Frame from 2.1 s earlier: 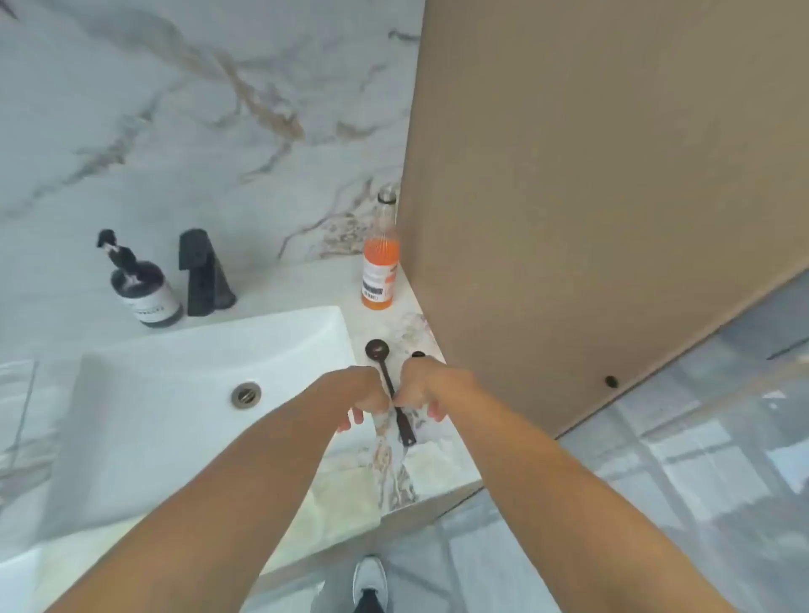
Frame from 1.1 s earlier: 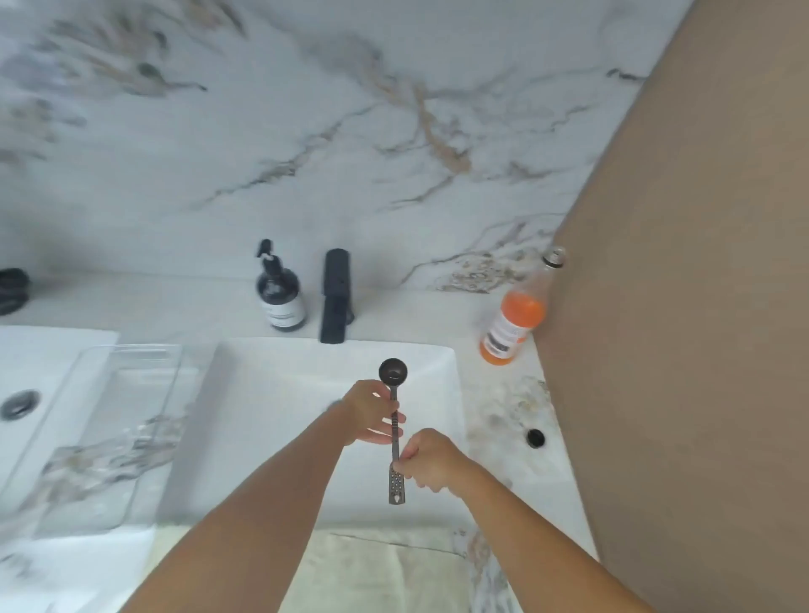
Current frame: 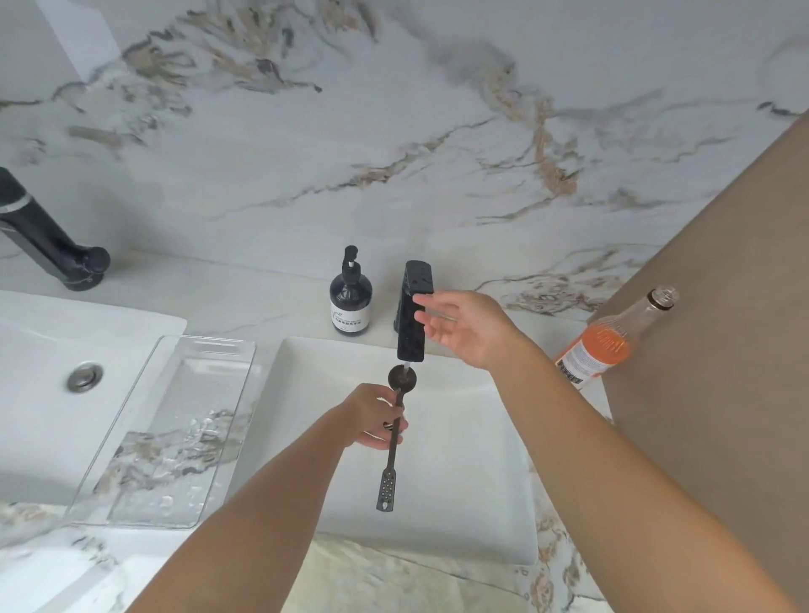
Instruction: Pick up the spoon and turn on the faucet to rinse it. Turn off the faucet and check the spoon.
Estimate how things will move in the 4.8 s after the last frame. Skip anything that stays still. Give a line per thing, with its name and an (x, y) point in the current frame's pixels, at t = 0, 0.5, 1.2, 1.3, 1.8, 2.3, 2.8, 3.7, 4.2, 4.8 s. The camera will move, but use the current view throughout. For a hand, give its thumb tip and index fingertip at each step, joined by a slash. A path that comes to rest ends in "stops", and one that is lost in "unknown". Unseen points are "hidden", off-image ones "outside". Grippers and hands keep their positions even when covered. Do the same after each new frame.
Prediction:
dark long-handled spoon: (393, 439) (399, 440) (379, 433) (376, 433) (391, 433) (397, 432) (413, 430) (418, 403) (430, 340) (464, 380)
black faucet lever handle: (418, 279) (418, 278) (418, 278) (418, 278) (418, 278) (418, 278) (418, 278) (428, 296) stops
left hand: (400, 412)/(401, 408) (406, 390)/(409, 407) (398, 382)/(402, 384) (402, 376)/(403, 386) (399, 382)/(410, 389) (403, 380)/(412, 384) (411, 393)/(427, 385) (420, 426)/(429, 426) (432, 389)/(440, 383) (427, 428)/(433, 427)
right hand: (432, 301)/(430, 299) (403, 384)/(402, 376) (407, 378)/(404, 370) (407, 376)/(405, 370) (408, 375)/(403, 377) (415, 388)/(401, 373) (444, 325)/(429, 278) (440, 345)/(433, 330) (469, 304)/(454, 256) (515, 327)/(501, 301)

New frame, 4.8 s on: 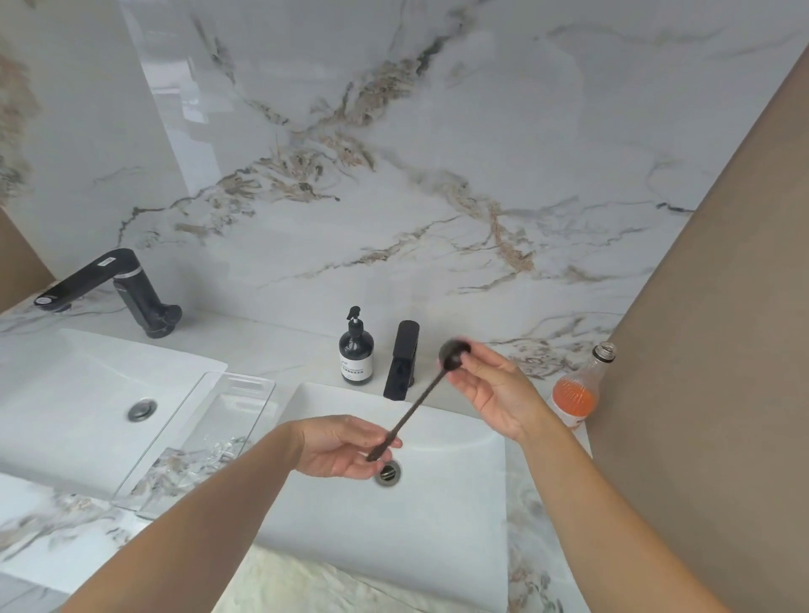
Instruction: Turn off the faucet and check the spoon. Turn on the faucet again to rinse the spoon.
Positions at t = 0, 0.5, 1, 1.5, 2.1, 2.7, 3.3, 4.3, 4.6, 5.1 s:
dark long-handled spoon: (418, 402) (356, 471) (369, 453) (362, 457) (378, 427) (435, 405) (350, 410) (368, 450) (368, 440) (372, 454)
left hand: (388, 441)/(397, 445) (340, 499)/(336, 494) (357, 490)/(353, 484) (351, 498)/(349, 492) (343, 459)/(348, 453) (386, 412)/(389, 407) (300, 417)/(304, 409) (350, 466)/(358, 485) (348, 460)/(354, 478) (360, 466)/(359, 492)
right hand: (458, 360)/(450, 342) (418, 381)/(417, 377) (406, 356)/(403, 355) (425, 392)/(422, 392) (412, 393)/(411, 391) (481, 399)/(479, 397) (398, 404)/(396, 402) (434, 357)/(423, 340) (417, 369)/(394, 351) (404, 422)/(403, 413)

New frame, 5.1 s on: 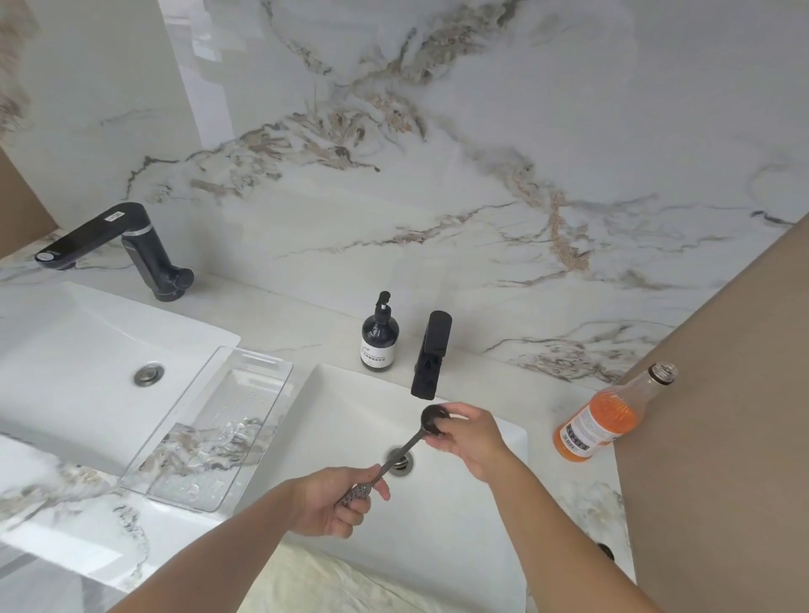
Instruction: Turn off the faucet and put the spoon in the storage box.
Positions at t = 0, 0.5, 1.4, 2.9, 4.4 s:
dark long-handled spoon: (397, 456) (408, 393) (439, 406) (370, 437) (227, 427)
left hand: (384, 469)/(383, 497) (405, 416)/(411, 434) (397, 420)/(400, 436) (331, 472)/(328, 468) (208, 453)/(210, 444)
right hand: (432, 424)/(431, 414) (429, 356)/(422, 332) (468, 352)/(453, 344) (392, 413)/(399, 423) (249, 405)/(249, 390)

